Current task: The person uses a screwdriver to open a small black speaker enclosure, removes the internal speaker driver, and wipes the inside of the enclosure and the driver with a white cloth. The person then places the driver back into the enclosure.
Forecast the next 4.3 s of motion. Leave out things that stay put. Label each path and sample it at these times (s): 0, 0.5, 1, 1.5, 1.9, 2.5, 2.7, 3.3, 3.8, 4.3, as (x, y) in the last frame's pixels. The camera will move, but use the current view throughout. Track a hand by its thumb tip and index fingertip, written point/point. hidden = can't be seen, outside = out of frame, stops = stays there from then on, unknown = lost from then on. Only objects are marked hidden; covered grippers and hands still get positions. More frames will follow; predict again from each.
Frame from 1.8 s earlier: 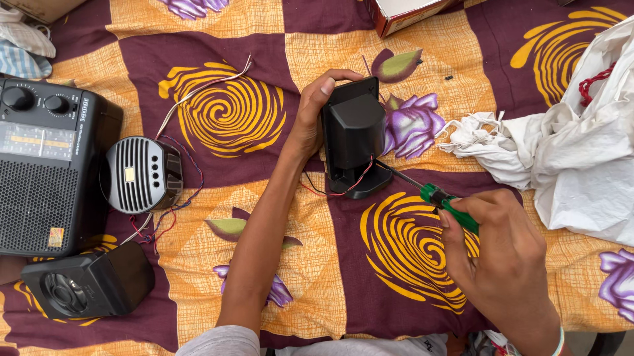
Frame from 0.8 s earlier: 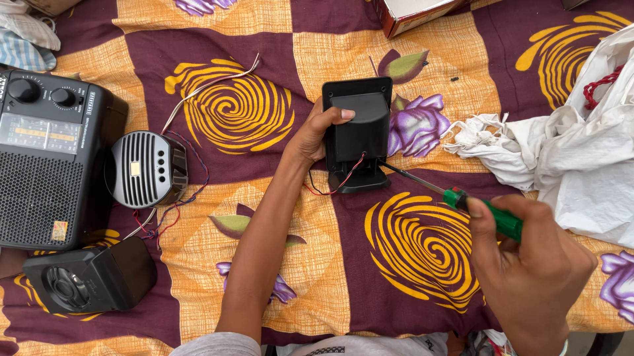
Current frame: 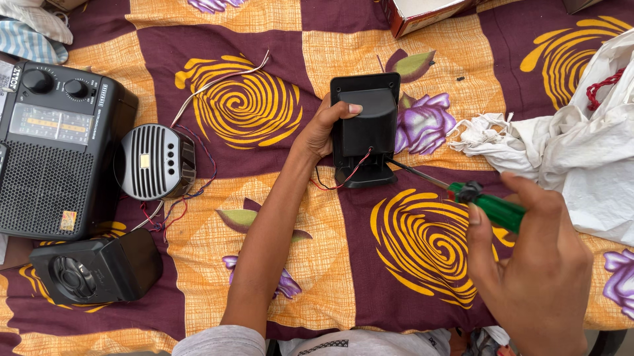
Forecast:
green-handled screwdriver: (462, 192) (463, 188) (464, 191) (455, 194) (458, 197) (457, 197) (465, 197) (460, 190) (448, 185) (453, 187)
right hand: (479, 210)/(512, 187) (498, 193)/(501, 178) (502, 193)/(509, 183) (476, 202)/(490, 191) (479, 212)/(488, 190) (474, 220)/(498, 193) (497, 211)/(525, 195) (487, 211)/(514, 187) (467, 202)/(490, 177) (478, 206)/(512, 187)

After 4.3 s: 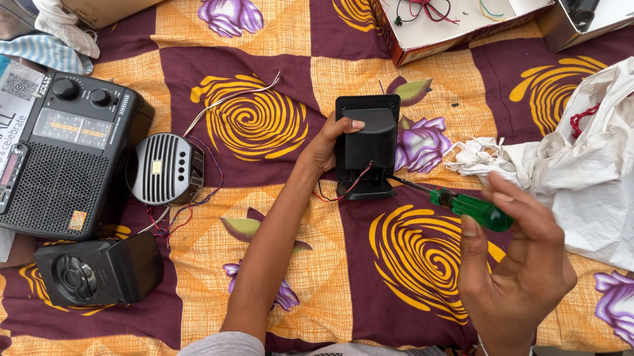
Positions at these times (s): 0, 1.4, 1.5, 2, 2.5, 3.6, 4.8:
green-handled screwdriver: (449, 200) (458, 196) (457, 196) (462, 193) (533, 219) (494, 197) (494, 197)
right hand: (470, 212)/(500, 194) (478, 195)/(512, 184) (478, 201)/(510, 171) (485, 200)/(513, 188) (579, 178)/(588, 182) (394, 187)/(397, 177) (400, 184)/(406, 174)

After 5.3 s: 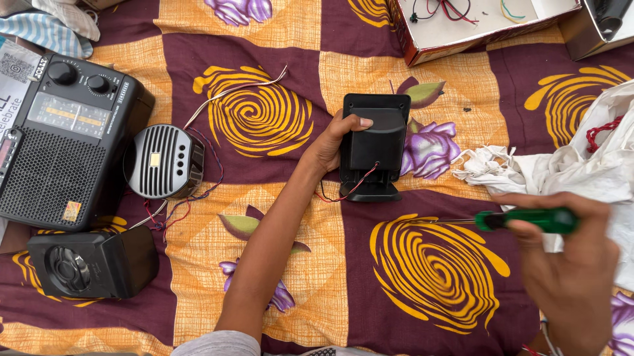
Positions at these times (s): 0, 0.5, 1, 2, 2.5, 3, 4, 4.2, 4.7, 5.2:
green-handled screwdriver: (490, 221) (494, 226) (485, 224) (456, 232) (454, 226) (455, 199) (470, 210) (476, 210) (465, 203) (462, 203)
right hand: (515, 221)/(549, 211) (513, 248)/(563, 253) (501, 242)/(550, 247) (455, 256)/(506, 251) (465, 241)/(492, 236) (470, 218)/(502, 192) (487, 233)/(530, 229) (497, 234)/(542, 230) (480, 217)/(514, 212) (477, 218)/(511, 214)

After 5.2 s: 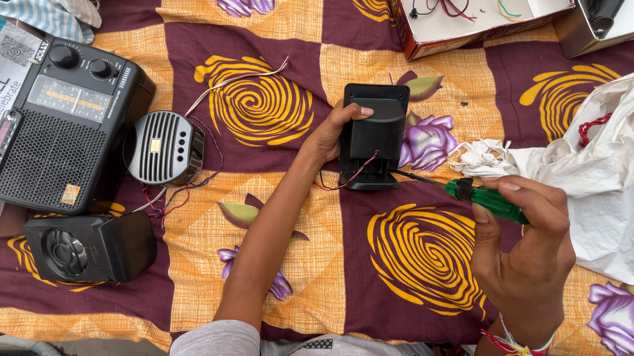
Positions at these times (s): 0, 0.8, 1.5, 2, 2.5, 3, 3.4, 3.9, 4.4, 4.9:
right hand: (477, 199)/(512, 194) (474, 206)/(506, 200) (471, 209)/(505, 205) (472, 212)/(506, 208) (471, 211)/(506, 208) (474, 211)/(508, 207) stops

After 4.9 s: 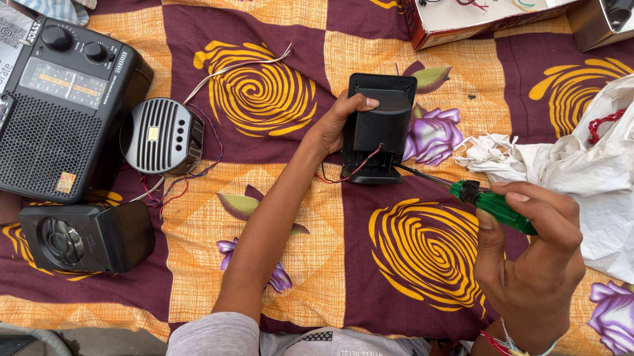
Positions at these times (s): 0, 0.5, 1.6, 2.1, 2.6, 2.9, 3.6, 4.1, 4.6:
green-handled screwdriver: (467, 192) (468, 192) (458, 209) (469, 212) (492, 216) (476, 208) (508, 115) (416, 123) (413, 117)
right hand: (482, 209)/(520, 204) (482, 209)/(525, 207) (483, 229)/(503, 222) (492, 222)/(520, 223) (517, 232)/(542, 242) (503, 222)/(528, 229) (516, 159)/(538, 171) (400, 163)/(408, 158) (409, 163)/(411, 158)

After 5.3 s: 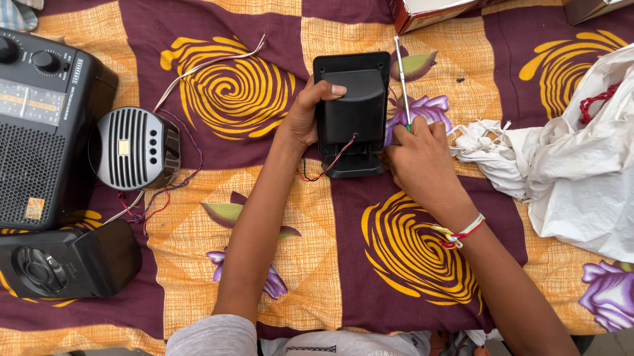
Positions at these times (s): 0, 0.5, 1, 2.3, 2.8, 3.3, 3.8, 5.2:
small black speaker enclosure with red wires: (353, 114) (348, 114) (284, 81) (304, 100) (324, 103) (356, 121) stops
green-handled screwdriver: (407, 114) (425, 123) (425, 123) (425, 123) (425, 123) (425, 123) (495, 117) (412, 230)
left hand: (338, 89)/(357, 75) (333, 89)/(356, 75) (244, 63)/(287, 14) (271, 82)/(317, 36) (295, 86)/(341, 49) (338, 98)/(366, 89) (338, 98)/(360, 50) (340, 83)/(352, 52)
right hand: (395, 161)/(398, 158) (475, 98)/(480, 94) (382, 207)/(376, 192) (377, 176)/(372, 139) (391, 270)/(394, 261) (423, 209)/(430, 211) (494, 142)/(516, 139) (432, 235)/(459, 227)

